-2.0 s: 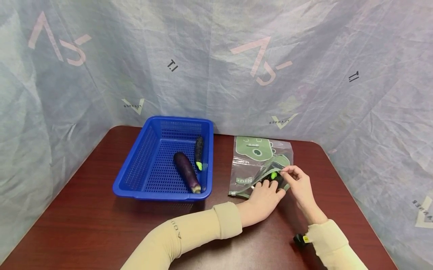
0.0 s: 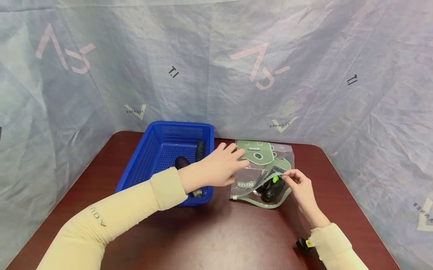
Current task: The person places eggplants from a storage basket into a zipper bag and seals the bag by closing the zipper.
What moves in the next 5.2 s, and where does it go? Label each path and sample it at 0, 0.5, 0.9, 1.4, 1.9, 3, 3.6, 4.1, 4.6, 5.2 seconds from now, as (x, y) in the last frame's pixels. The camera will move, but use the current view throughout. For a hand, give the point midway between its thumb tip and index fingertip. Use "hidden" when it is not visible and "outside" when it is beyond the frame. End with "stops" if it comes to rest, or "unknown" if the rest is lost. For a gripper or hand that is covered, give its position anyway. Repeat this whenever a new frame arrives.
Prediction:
purple eggplant: (189, 175) (189, 175) (189, 175) (189, 175) (191, 176) (190, 177) (188, 174) (187, 170) (188, 161) (194, 153)
left hand: (241, 171) (216, 164) (203, 170) (197, 171) (193, 173) (189, 175) (188, 173) (186, 168) (187, 160) (192, 154)

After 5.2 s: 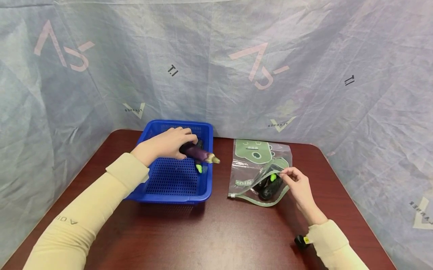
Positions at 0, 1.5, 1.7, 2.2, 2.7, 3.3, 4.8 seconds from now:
purple eggplant: (194, 151) (224, 159) (229, 161) (241, 164) (247, 172) (255, 184) (261, 191)
left hand: (191, 153) (218, 160) (223, 162) (235, 165) (244, 174) (250, 189) (264, 191)

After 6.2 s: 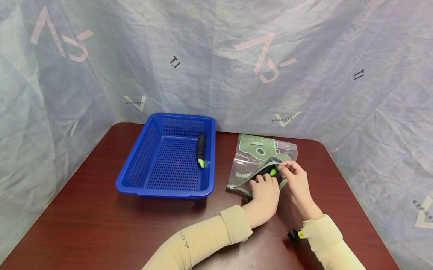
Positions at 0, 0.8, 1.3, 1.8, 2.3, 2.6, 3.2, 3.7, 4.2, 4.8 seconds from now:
purple eggplant: hidden hidden hidden (268, 191) (270, 190) (271, 189) (274, 182) (274, 178) stops
left hand: (273, 187) (273, 193) (274, 198) (263, 210) (264, 206) (266, 206) (271, 202) (273, 195) (276, 190) (277, 184)

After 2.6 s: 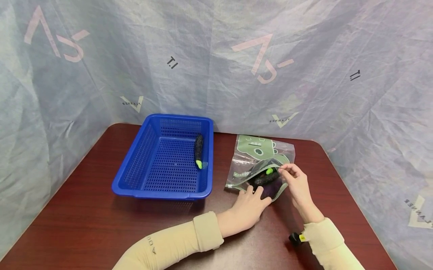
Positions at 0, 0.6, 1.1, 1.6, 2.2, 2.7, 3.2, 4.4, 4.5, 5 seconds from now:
purple eggplant: (269, 190) (272, 183) (273, 178) (271, 176) (271, 176) (272, 178) (271, 184) stops
left hand: (264, 207) (270, 202) (271, 196) (275, 190) (275, 184) (272, 189) (270, 191) (241, 144) (236, 141) (218, 136)

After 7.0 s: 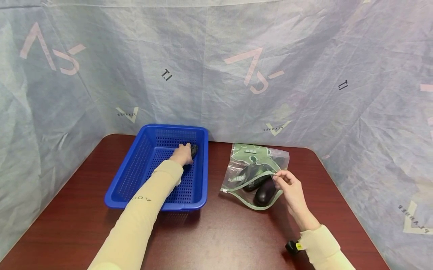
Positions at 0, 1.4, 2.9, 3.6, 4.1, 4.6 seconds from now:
dark cucumber with green tip: (189, 156) (180, 157) (173, 158) hidden (218, 179) (236, 189)
left hand: (191, 153) (184, 150) (192, 145) (211, 153) (230, 169) (242, 180)

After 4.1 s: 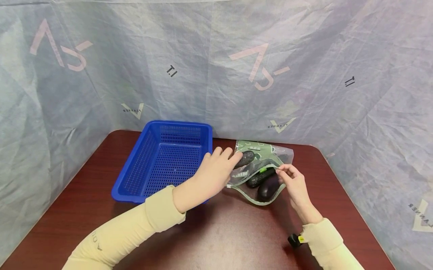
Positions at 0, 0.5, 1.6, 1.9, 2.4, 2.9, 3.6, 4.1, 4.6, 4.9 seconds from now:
dark cucumber with green tip: (228, 168) (243, 181) (257, 193) (259, 195) (259, 196) (260, 194) hidden hidden (267, 190) (269, 192)
left hand: (234, 165) (246, 176) (262, 196) (265, 197) (268, 198) (270, 194) (274, 191) (276, 189) (273, 200) (265, 206)

